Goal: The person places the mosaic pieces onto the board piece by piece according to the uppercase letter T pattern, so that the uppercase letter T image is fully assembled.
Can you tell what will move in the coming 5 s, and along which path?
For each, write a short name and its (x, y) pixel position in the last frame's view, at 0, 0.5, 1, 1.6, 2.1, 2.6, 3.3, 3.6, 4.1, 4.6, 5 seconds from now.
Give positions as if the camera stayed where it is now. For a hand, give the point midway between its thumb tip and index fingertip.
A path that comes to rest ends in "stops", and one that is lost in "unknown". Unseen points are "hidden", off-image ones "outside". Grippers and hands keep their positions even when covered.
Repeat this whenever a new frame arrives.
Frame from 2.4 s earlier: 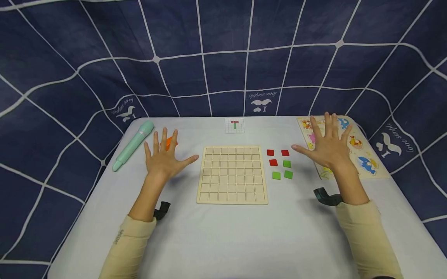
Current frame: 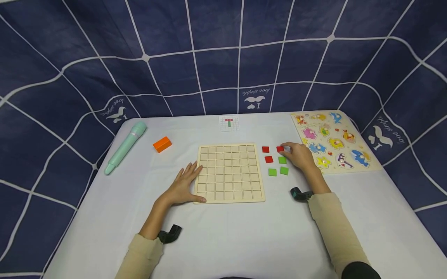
red square mosaic tile: (280, 149) (275, 146) (244, 144) (220, 148) (219, 154) stops
right hand: (280, 150) (274, 147) (243, 146) (217, 148) (216, 154) (216, 156) (217, 155) (224, 152) (257, 147) (264, 149) (265, 150)

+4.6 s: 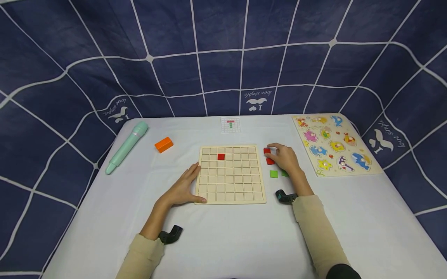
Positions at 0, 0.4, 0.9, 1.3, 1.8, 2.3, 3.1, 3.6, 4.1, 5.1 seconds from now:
red square mosaic tile: (267, 151) (267, 151) (266, 148) (253, 149) (233, 151) (229, 154) stops
right hand: (265, 151) (266, 152) (265, 149) (252, 150) (231, 152) (226, 154) (226, 156) (230, 157) (256, 159) (270, 163)

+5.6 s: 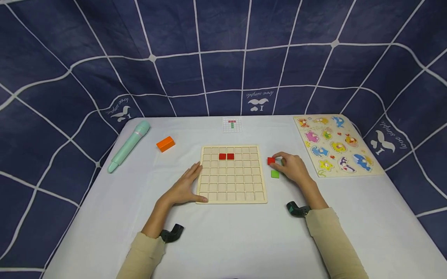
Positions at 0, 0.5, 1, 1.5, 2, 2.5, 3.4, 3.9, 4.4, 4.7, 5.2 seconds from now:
red square mosaic tile: (271, 160) (256, 156) (239, 153) (238, 154) stops
green square mosaic tile: (285, 162) (285, 162) (285, 162) (285, 162) (285, 162) (285, 162) (285, 162) (285, 162) (284, 162) (284, 162) (276, 157)
right hand: (271, 162) (256, 157) (238, 154) (237, 154) (237, 156) (237, 157) (275, 160) (283, 161) (283, 164) (284, 163) (275, 159)

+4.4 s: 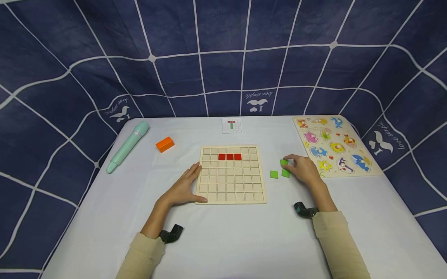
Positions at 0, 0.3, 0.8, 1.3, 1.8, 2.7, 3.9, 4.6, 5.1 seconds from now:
green square mosaic tile: (284, 162) (284, 162) (276, 157) (243, 159) (230, 161) stops
right hand: (283, 164) (283, 164) (274, 159) (240, 161) (226, 162) (226, 164) (269, 171) (273, 176) (273, 176)

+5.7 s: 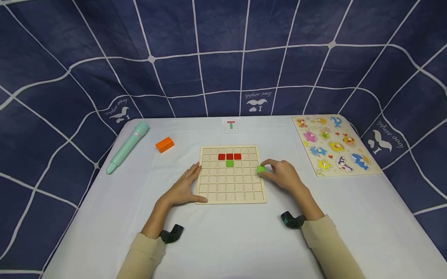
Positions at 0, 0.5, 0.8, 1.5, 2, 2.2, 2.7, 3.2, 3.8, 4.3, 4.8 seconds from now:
green square mosaic tile: (261, 169) (235, 167) (231, 167) (230, 169) stops
green square mosaic tile: (285, 172) (285, 172) (285, 172) (285, 172) (285, 172) (285, 172) (285, 172) (285, 172) (286, 172) (283, 169) (254, 171)
right hand: (259, 171) (232, 169) (228, 169) (226, 172) (229, 172) (236, 171) (270, 171) (282, 171) (284, 174) (281, 171) (252, 173)

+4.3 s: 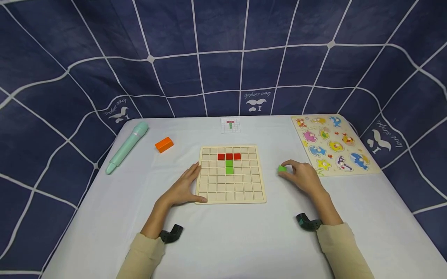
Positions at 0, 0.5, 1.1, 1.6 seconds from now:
green square mosaic tile: (282, 169) (254, 171) (232, 175) (230, 178)
right hand: (280, 171) (251, 173) (228, 178) (226, 181)

